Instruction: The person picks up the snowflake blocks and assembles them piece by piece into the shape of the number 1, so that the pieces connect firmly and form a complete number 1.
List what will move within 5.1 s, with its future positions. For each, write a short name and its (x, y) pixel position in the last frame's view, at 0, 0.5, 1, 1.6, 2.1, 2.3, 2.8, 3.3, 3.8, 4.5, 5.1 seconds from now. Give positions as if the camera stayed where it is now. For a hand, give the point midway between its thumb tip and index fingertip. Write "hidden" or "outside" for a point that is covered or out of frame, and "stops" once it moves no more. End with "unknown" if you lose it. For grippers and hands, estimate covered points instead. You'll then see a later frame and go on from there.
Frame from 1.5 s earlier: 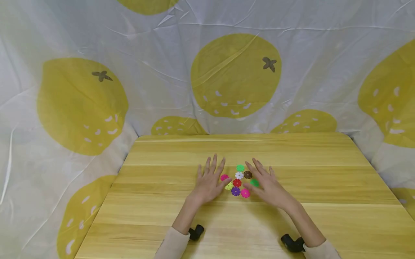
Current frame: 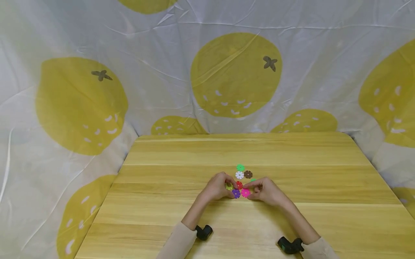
purple snowflake block: (236, 194) (235, 193) (234, 184) (236, 182) (237, 179) stops
pink snowflake block: (246, 193) (248, 192) (246, 188) (244, 183) stops
left hand: (231, 195) (230, 193) (231, 183) (232, 181) stops
right hand: (242, 194) (244, 195) (241, 187) (241, 182) (242, 179) stops

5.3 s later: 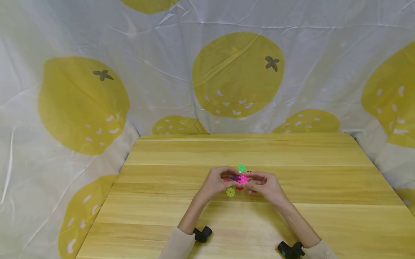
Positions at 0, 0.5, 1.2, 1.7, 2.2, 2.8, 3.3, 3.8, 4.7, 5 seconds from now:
purple snowflake block: (236, 178) (231, 176) (224, 176) (221, 178) (225, 178) stops
pink snowflake block: (243, 180) (238, 179) (231, 178) (228, 180) (232, 181) (235, 181) (237, 178) stops
red snowflake block: (240, 187) (240, 187) (240, 187) (239, 186) (246, 190) (244, 182) (244, 179) (245, 182) (244, 182) (242, 180)
left hand: (236, 180) (233, 178) (229, 179) (227, 182) (230, 181) (233, 182) (233, 179) (234, 180) (235, 182) (232, 179)
right hand: (240, 180) (238, 181) (238, 183) (235, 188) (240, 193) (238, 184) (239, 181) (240, 183) (237, 184) (239, 180)

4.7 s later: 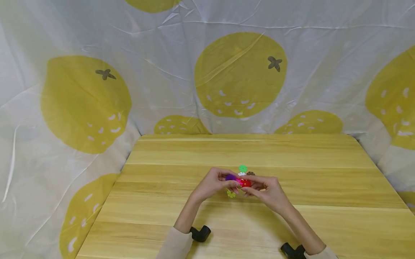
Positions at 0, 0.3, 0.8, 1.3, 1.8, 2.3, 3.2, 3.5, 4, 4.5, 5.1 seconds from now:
purple snowflake block: (230, 178) (228, 176) (227, 181) (225, 180) (225, 180) (226, 181) (224, 179) stops
pink snowflake block: (238, 181) (236, 178) (234, 181) (232, 179) (233, 180) (233, 181) (232, 178) stops
red snowflake block: (245, 183) (243, 180) (241, 182) (238, 180) (240, 181) (240, 182) (240, 180) stops
green snowflake block: (256, 183) (256, 183) (256, 183) (256, 183) (257, 184) (259, 186) (248, 180) stops
right hand: (238, 184) (241, 181) (243, 180) (253, 182) (253, 185) (253, 187) (245, 181) stops

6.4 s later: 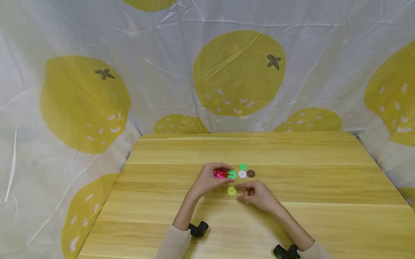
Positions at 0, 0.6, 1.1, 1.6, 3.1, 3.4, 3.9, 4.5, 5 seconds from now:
yellow snowflake block: (232, 191) (232, 190) (237, 197) (244, 183) (244, 180) stops
left hand: (230, 176) (231, 177) (231, 178) (233, 181) (234, 180) (234, 181) (234, 182) (232, 181) (238, 181)
right hand: (232, 194) (228, 193) (232, 199) (241, 184) (242, 179) stops

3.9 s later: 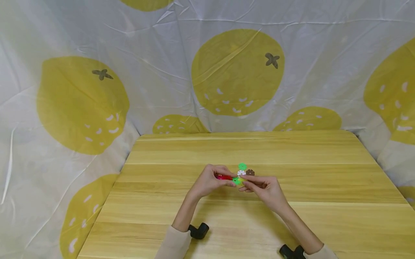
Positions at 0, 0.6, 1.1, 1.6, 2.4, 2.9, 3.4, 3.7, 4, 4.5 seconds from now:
red snowflake block: (226, 178) (225, 176) (225, 178) (224, 178) (217, 175) (217, 175) (219, 177) stops
green snowflake block: (236, 181) (234, 180) (233, 179) (232, 179) (225, 175) (225, 175) (227, 177) stops
yellow snowflake block: (241, 182) (242, 180) (240, 180) (239, 180) (233, 176) (233, 177) (234, 178) stops
right hand: (239, 181) (241, 180) (241, 179) (242, 178) (249, 173) (247, 175) (251, 177) (249, 179) (245, 176) (241, 178)

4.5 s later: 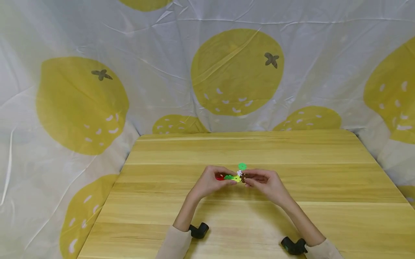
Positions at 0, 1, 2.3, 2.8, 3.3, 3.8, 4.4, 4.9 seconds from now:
green snowflake block: (229, 177) (229, 178) (226, 179) (217, 176) (216, 176) (215, 175) (217, 176) (219, 177)
yellow snowflake block: (237, 178) (237, 180) (233, 180) (223, 174) (222, 175) (221, 175) (222, 176) (226, 177)
brown snowflake block: (244, 178) (244, 180) (240, 180) (230, 174) (228, 175) (228, 175) (231, 176) (233, 178)
white snowflake block: (240, 173) (240, 173) (240, 173) (240, 173) (240, 173) (240, 174) (246, 179) (246, 178)

